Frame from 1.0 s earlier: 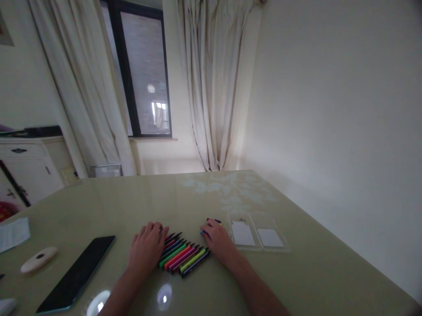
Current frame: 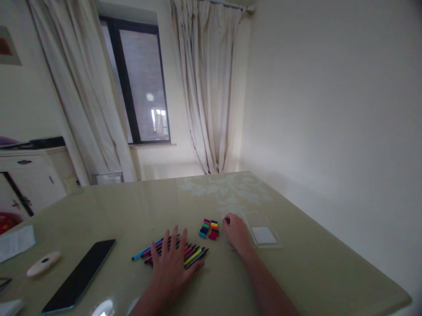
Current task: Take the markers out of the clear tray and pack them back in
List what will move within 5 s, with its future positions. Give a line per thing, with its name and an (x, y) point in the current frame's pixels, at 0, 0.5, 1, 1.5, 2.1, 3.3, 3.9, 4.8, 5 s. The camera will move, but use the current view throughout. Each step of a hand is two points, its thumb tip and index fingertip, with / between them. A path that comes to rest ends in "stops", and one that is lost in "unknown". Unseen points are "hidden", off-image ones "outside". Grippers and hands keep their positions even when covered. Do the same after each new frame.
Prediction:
dark purple marker: (200, 257) (193, 249) (187, 245) (189, 245) (188, 245) (188, 240) (206, 277) (201, 281) (201, 281)
yellow marker: (194, 256) (187, 248) (181, 244) stops
light blue marker: (148, 250) (146, 243) (147, 233) stops
dark purple marker cap: hidden hidden hidden hidden (213, 223) (198, 233) (217, 269) stops
left hand: (197, 255)/(184, 230) (193, 249)/(183, 228) (184, 246)/(181, 227) (183, 247)/(182, 245) (187, 245)/(187, 246) (191, 244)/(192, 245) (203, 286)/(206, 282) (160, 235)/(163, 239) (159, 237)/(162, 241)
right hand: (225, 220)/(224, 222) (219, 223)/(217, 222) (219, 222)/(217, 223) (215, 221)/(213, 223) (214, 223)/(213, 224) (203, 227)/(200, 229) (208, 228)/(206, 231) stops

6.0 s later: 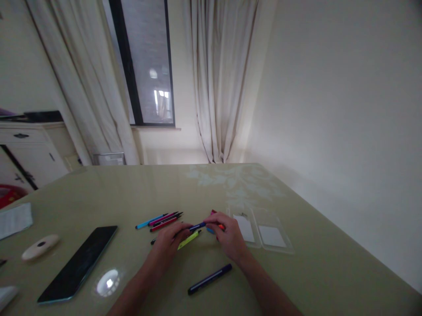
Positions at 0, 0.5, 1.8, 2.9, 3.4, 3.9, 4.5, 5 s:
dark blue marker: (196, 227) (204, 249) (205, 268) stops
yellow marker: (189, 240) (189, 240) (195, 228) (205, 258) (201, 262) stops
light blue marker: (151, 221) (151, 221) (151, 221) (151, 221) (152, 220) (147, 215) (190, 223) (197, 227)
dark blue marker cap: (204, 224) (216, 243) (221, 258) stops
yellow marker cap: (222, 224) (222, 224) (210, 221) (217, 253) stops
light blue marker cap: (210, 230) (210, 230) (210, 230) (210, 230) (207, 224) (212, 217) (212, 218) (208, 223)
left hand: (189, 229)/(193, 230) (201, 252)/(204, 250) (192, 231)/(194, 231) (203, 258)/(203, 262) (149, 220)/(151, 216) (144, 219)/(148, 217) (182, 225)/(188, 221) (190, 230)/(194, 226)
right hand: (207, 223)/(202, 224) (225, 212)/(222, 212) (213, 219)/(211, 219) (211, 226)/(211, 229) (209, 226)/(208, 225) (211, 216)/(209, 213) (211, 220)/(209, 215) (209, 224)/(208, 220)

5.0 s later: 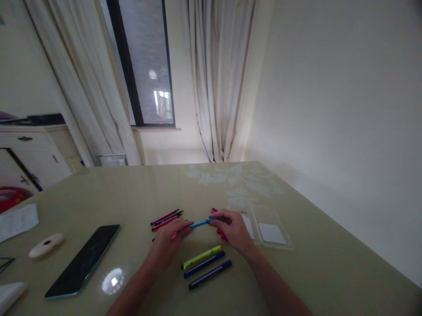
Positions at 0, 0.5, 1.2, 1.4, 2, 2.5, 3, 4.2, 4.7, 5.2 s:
light blue marker: (197, 225) (203, 237) (203, 253) stops
black marker: (167, 219) (167, 219) (167, 219) (170, 218) (173, 218) (194, 221) (195, 222) (204, 255) stops
magenta marker: (165, 217) (165, 217) (165, 217) (165, 217) (165, 217) (165, 217) (165, 217) (165, 217) (170, 213) (195, 222)
light blue marker cap: (208, 220) (215, 231) (217, 245) stops
black marker cap: (211, 223) (211, 223) (210, 218) (211, 216) (213, 215) (208, 215) (206, 217) (217, 248) hidden hidden
magenta marker cap: hidden hidden hidden hidden hidden hidden hidden (221, 233) (213, 218) (211, 217)
left hand: (190, 227)/(195, 224) (197, 242)/(198, 243) (158, 221)/(161, 223) (159, 222)/(161, 224) (166, 220)/(170, 221) (184, 223)/(187, 224) (186, 223)/(189, 224) (197, 243)/(195, 246) (162, 218)/(163, 218) (184, 223)/(185, 223)
right hand: (209, 222)/(208, 218) (214, 214)/(211, 217) (213, 219)/(211, 218) (214, 217)/(211, 215) (216, 215)/(210, 212) (213, 216)/(207, 214) (212, 217)/(208, 214) (224, 237)/(224, 237) (214, 222)/(210, 220) (212, 219)/(209, 216)

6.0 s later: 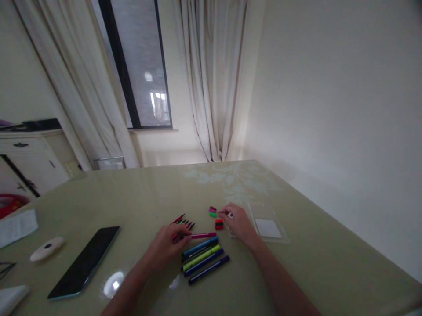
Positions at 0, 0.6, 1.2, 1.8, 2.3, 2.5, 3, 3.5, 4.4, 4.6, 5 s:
dark green marker: hidden hidden (171, 230) (187, 225) (196, 228) (196, 230) (197, 239) stops
red marker: (178, 219) (174, 221) (171, 221) (171, 221) (171, 221) (171, 221) (171, 220) (188, 221) (200, 238) (198, 243) (198, 243)
dark green marker cap: (219, 224) (216, 219) (213, 214) (208, 217) (203, 226) (206, 225) (211, 235) (211, 235) hidden hidden hidden
red marker cap: (219, 227) (219, 227) (219, 227) hidden hidden hidden (218, 227) (211, 215) (212, 236) stops
left hand: (191, 236)/(192, 237) (169, 226)/(170, 228) (163, 227)/(165, 229) (185, 227)/(189, 225) (190, 230)/(195, 228) (193, 233)/(197, 232) (173, 222)/(175, 222) (182, 222)/(185, 223) (193, 237)/(194, 239) (183, 228)/(184, 234) (171, 225)/(171, 229)
right hand: (218, 213)/(217, 215) (219, 220)/(218, 224) (216, 216)/(213, 216) (209, 218)/(205, 218) (206, 223)/(204, 225) (208, 219)/(206, 223) (218, 227)/(217, 227) (211, 216)/(209, 215) (216, 210)/(214, 213) (215, 215)/(213, 214) (213, 218)/(211, 217)

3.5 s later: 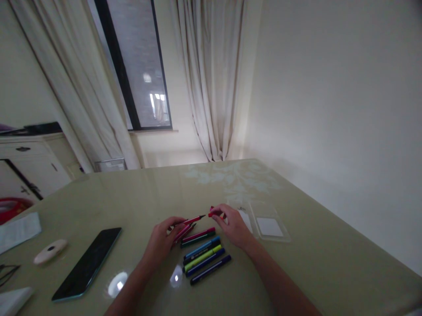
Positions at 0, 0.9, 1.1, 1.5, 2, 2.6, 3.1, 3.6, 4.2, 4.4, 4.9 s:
red marker: (189, 221) (201, 238) (198, 243) stops
bright green marker: hidden hidden hidden (177, 228) (178, 220) (190, 223) (194, 224) (201, 235) (194, 239) stops
orange marker: (177, 233) (177, 233) (177, 233) (177, 233) (177, 233) hidden hidden hidden (178, 226) (188, 225) (194, 224)
red marker cap: (212, 214) (214, 235) stops
bright green marker cap: (214, 214) (214, 214) (214, 214) (212, 218) (208, 214) (204, 219) (203, 221) (208, 230) (205, 228) stops
orange marker cap: (219, 219) (219, 219) (219, 219) (219, 219) (219, 219) (219, 219) (219, 219) (219, 219) (212, 215) (207, 218) (205, 220)
left hand: (183, 223)/(186, 223) (195, 236)/(196, 239) (184, 228)/(186, 234) (172, 226)/(173, 230) (174, 225)/(176, 224) (186, 225)/(189, 225) (191, 226)/(194, 225) (193, 235)/(194, 238) (178, 226)/(180, 229) (187, 224)/(191, 226) (191, 225)/(195, 227)
right hand: (212, 216)/(210, 215) (218, 209)/(215, 213) (216, 214)/(215, 213) (214, 218)/(212, 217) (210, 214)/(207, 213) (208, 216)/(204, 217) (207, 219)/(204, 219) (220, 211)/(218, 213) (212, 215)/(211, 215) (208, 216)/(207, 217) (205, 221)/(203, 220)

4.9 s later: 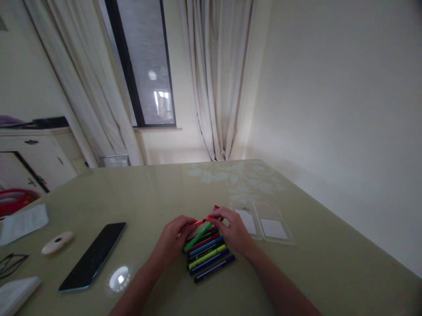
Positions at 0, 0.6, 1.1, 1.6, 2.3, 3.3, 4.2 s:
orange marker: (198, 223) (200, 226) (208, 243) (218, 257) stops
pink marker: hidden hidden hidden (185, 233) (193, 223) (204, 227) (191, 250)
orange marker cap: (210, 219) (208, 225) (218, 241) (230, 251) stops
pink marker cap: (217, 210) (217, 210) (217, 210) (219, 214) (208, 217) (209, 222) (202, 243)
left hand: (195, 224)/(199, 226) (198, 226)/(202, 227) (211, 241)/(210, 244) (183, 226)/(182, 229) (192, 223)/(193, 225) (202, 231)/(205, 229) (187, 228)/(186, 229)
right hand: (209, 220)/(207, 219) (209, 223)/(207, 224) (222, 208)/(216, 206) (219, 215)/(219, 216) (208, 217)/(206, 218) (213, 214)/(208, 214) (219, 213)/(213, 214)

